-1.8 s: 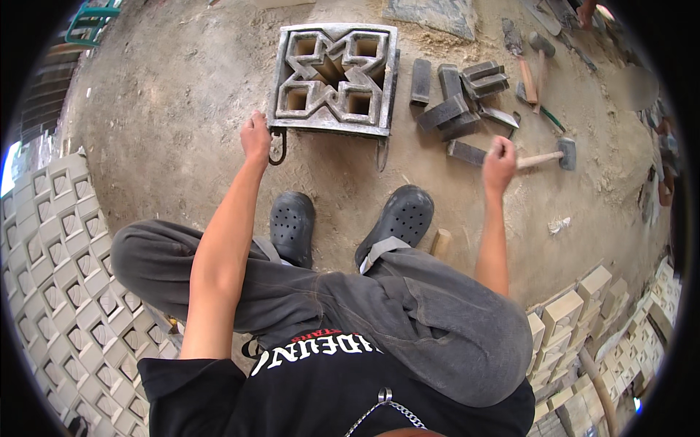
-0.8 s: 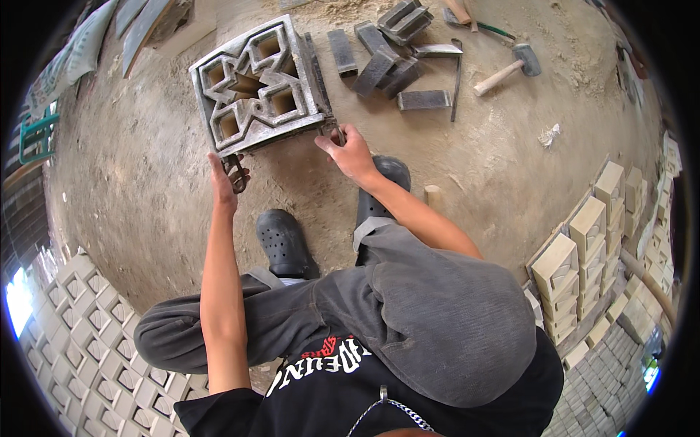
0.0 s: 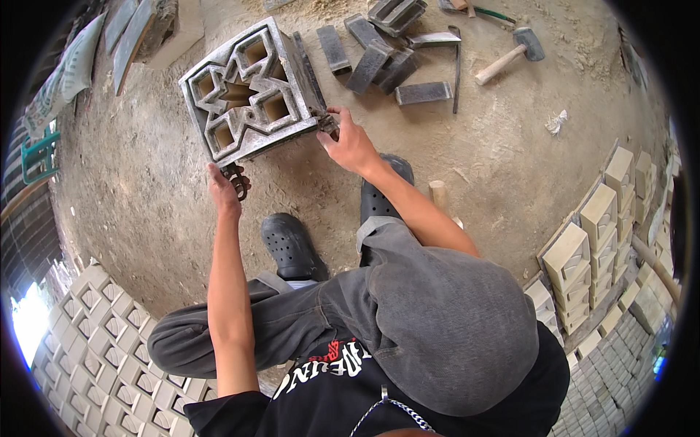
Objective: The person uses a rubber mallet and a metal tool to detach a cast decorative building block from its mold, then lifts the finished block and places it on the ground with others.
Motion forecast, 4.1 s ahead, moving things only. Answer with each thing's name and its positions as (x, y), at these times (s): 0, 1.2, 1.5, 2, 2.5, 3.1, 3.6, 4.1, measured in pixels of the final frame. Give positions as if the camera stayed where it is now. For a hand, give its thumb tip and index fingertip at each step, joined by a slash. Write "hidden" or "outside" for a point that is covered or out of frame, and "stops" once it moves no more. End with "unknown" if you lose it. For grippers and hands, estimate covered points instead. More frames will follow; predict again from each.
L-shaped metal mold half: (220, 151) (220, 151) (220, 151) (220, 151) (220, 151) (220, 151) (236, 149) (233, 156)
mold locking rod with loop handle: (232, 178) (227, 171) (209, 158) (198, 165) (178, 122) (141, 152) stops
mold locking rod with loop handle: (326, 120) (337, 93) stops
left hand: (209, 163)/(234, 168) (253, 168)/(249, 170) (255, 163)/(259, 170) (228, 162)/(245, 172) (162, 153)/(174, 145) (229, 141)/(227, 130) (217, 113)/(223, 119) (215, 116)/(220, 122)
right hand: (320, 135)/(331, 114) (400, 116)/(380, 86) (448, 148)/(427, 116) (453, 187)/(446, 160) (378, 116)/(375, 96) (318, 76)/(338, 77) (312, 43)/(333, 52) (308, 43)/(333, 51)

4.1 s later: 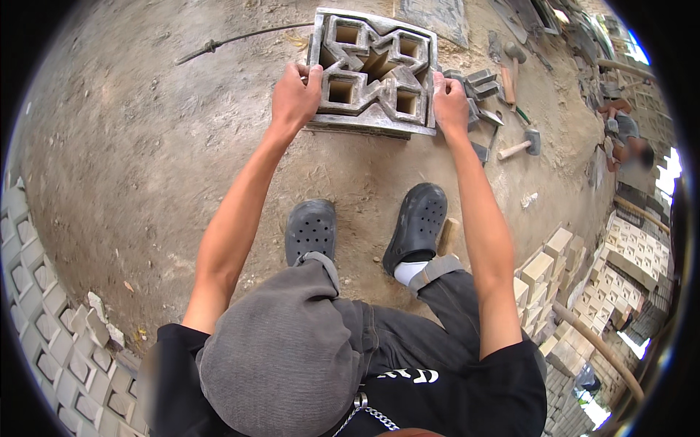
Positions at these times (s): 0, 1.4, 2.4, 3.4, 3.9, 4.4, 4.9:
L-shaped metal mold half: (326, 116) (324, 120) (274, 161) (283, 163) stops
L-shaped metal mold half: (428, 39) (428, 39) (428, 39) (421, 38) (424, 39) (426, 33) (426, 6)
left hand: (319, 66)/(306, 77) (318, 22)/(321, 22) (266, 54)/(267, 52) (312, 15)/(315, 7) (309, 25)/(312, 13) (316, 11)/(317, 3) outside
right hand: (439, 72)/(441, 87) (432, 144)/(425, 137) (391, 173)/(382, 163) (435, 82)/(434, 91) (429, 77)/(428, 81) (435, 69)/(430, 75) (442, 29)/(438, 42)

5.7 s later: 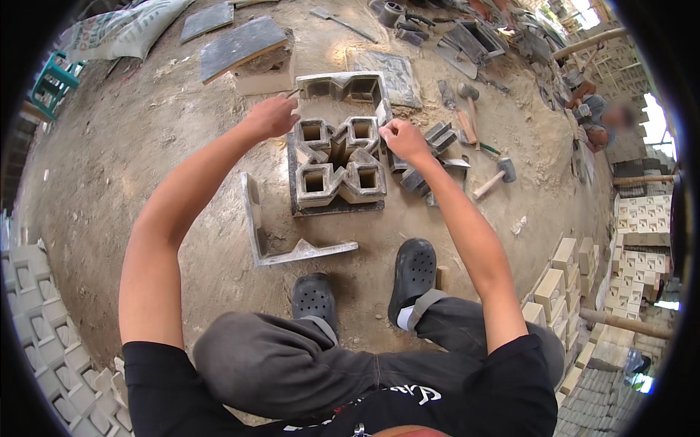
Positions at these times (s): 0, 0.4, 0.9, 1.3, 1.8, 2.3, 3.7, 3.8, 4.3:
star-patterned metal mold insert: (338, 155) (335, 156) (335, 156) (338, 155) (339, 155) (335, 153) (277, 138) (232, 157) (192, 259)
left hand: (297, 117)/(291, 108) (314, 149)/(292, 141) (327, 155)/(292, 124) (326, 155)/(300, 130) (328, 153)/(300, 131) (326, 150)/(301, 142) (261, 95)/(227, 91) (211, 123)/(183, 121) (182, 259)/(159, 253)
right hand: (381, 131)/(387, 134) (357, 156)/(374, 155) (351, 152)/(369, 135) (349, 151)/(360, 139) (346, 152)/(360, 138) (351, 152)/(359, 139) (293, 90)/(308, 78) (238, 117)/(250, 100) (196, 249)/(197, 244)

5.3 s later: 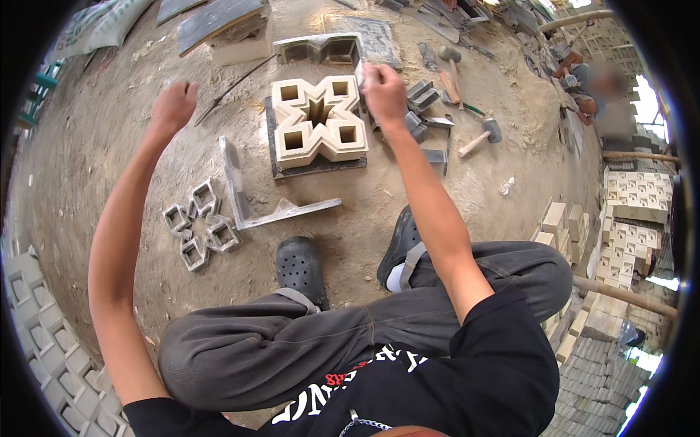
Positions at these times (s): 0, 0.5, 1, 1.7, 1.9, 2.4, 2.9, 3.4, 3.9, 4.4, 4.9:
star-patterned cast block: (318, 120) (318, 120) (318, 120) (310, 118) (305, 119) (310, 120) (306, 119) (316, 117) (320, 102) (468, 43) hidden
dark square base board: (317, 137) (317, 137) (317, 137) (312, 133) (307, 136) (311, 139) (308, 139) (315, 132) (318, 117) (442, 73) hidden
left hand: (196, 84)/(188, 92) (241, 130)/(245, 134) (247, 138)/(249, 146) (260, 143)/(260, 145) (257, 145)/(258, 146) (262, 139)/(266, 142) (258, 138)/(264, 143) (252, 134)/(261, 141) (250, 122)/(264, 130) (258, 88)/(281, 106) unknown
right hand: (367, 65)/(366, 79) (365, 129)/(359, 132) (351, 126)/(346, 136) (356, 125)/(353, 135) (351, 122)/(347, 134) (355, 119)/(342, 129) (352, 122)/(337, 130) (354, 124)/(338, 132) (355, 110)/(338, 120) (427, 107)/(400, 119) (667, 211)/(647, 216)

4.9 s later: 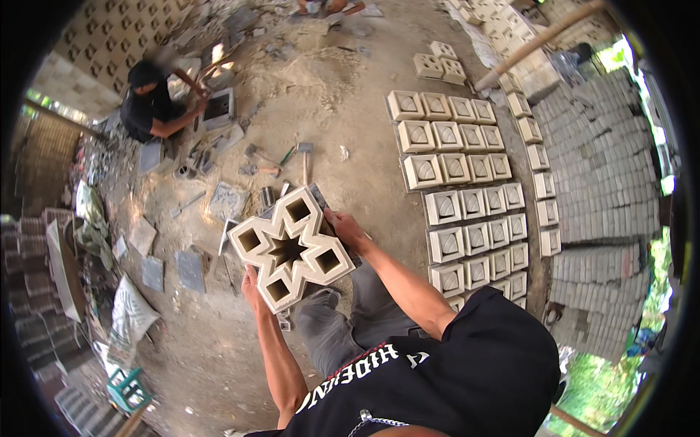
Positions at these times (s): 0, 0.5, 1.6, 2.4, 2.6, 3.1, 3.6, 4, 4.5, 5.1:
star-patterned cast block: (289, 250) (349, 145) (411, 21) outside outside outside outside outside (432, 19) (436, 38)
dark square base board: (293, 251) (355, 149) (409, 23) outside outside outside outside (447, 0) (433, 21) (435, 38)
left hand: (248, 267)/(263, 265) (281, 151)/(296, 162) (363, 23)/(366, 37) outside outside outside outside outside/(432, 2) (423, 22)/(421, 25) (429, 39)/(427, 42)
right hand: (326, 213)/(322, 226) (394, 143)/(379, 155) (441, 49)/(427, 51) (462, 14)/(452, 14) (461, 9)/(453, 9) (463, 3)/(456, 2) (462, 6)/(458, 7) (448, 17)/(444, 19) (434, 35)/(430, 37) (437, 56)/(433, 58)

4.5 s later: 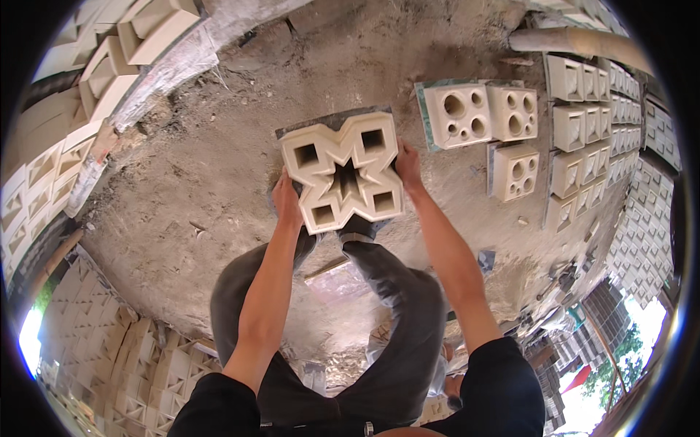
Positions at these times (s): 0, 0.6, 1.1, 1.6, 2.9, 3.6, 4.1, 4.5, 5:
star-patterned cast block: (345, 173) (354, 108) (350, 101) stops
dark square base board: (341, 162) (354, 111) (350, 104) stops
left hand: (286, 167)/(298, 166) (307, 109)/(317, 113) (302, 102)/(309, 110) (304, 104)/(305, 109) (284, 108)/(292, 117) (285, 111)/(291, 121) (284, 113)/(290, 124) (273, 127)/(279, 136) (350, 231)/(363, 244)
right hand: (396, 135)/(388, 141) (389, 89)/(386, 94) (384, 84)/(381, 91) (383, 83)/(382, 95) (399, 80)/(400, 86) (374, 88)/(391, 86) (379, 78)/(390, 80) (402, 102)/(398, 107) (363, 256)/(350, 234)

